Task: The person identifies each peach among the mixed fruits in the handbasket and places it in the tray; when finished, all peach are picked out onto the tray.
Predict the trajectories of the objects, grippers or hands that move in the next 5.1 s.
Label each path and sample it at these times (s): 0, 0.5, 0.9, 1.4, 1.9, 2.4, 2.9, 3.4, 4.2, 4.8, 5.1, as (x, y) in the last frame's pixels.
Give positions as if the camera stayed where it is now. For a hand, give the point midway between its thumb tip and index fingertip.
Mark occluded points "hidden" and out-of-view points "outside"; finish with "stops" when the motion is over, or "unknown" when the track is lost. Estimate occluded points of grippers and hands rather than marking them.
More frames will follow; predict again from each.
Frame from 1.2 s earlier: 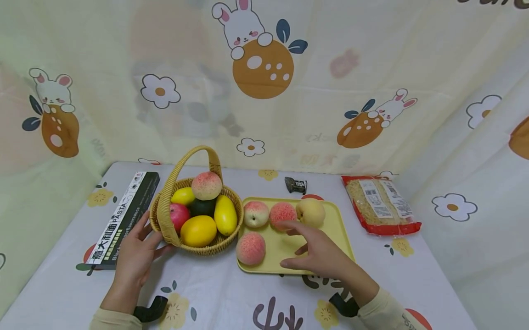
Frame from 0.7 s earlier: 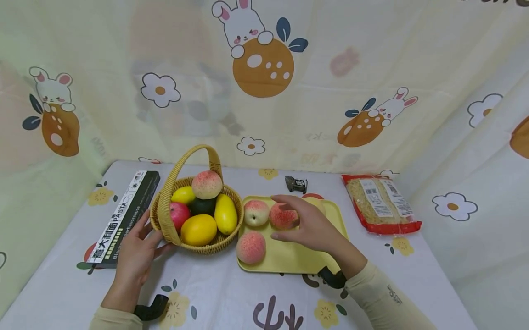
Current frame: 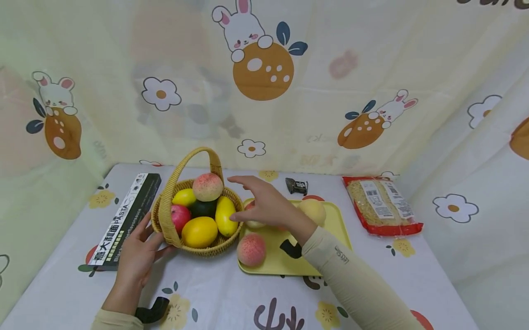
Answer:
pink and cream peach: (207, 187) (207, 187) (201, 186) (197, 185) (196, 185) (196, 186) (196, 186) (198, 190) (225, 196) (271, 207) (289, 217)
right hand: (239, 197) (218, 190) (206, 191) (200, 187) (197, 186) (200, 183) (200, 184) (202, 190) (229, 197) (272, 204) (291, 212)

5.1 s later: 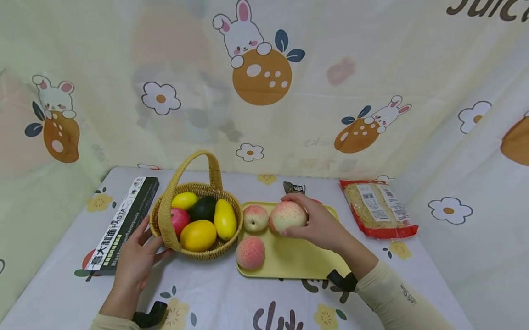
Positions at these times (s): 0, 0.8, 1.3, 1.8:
pink and cream peach: (288, 219) (291, 249) (290, 252) (287, 253)
right hand: (289, 214) (290, 244) (290, 246) (287, 248)

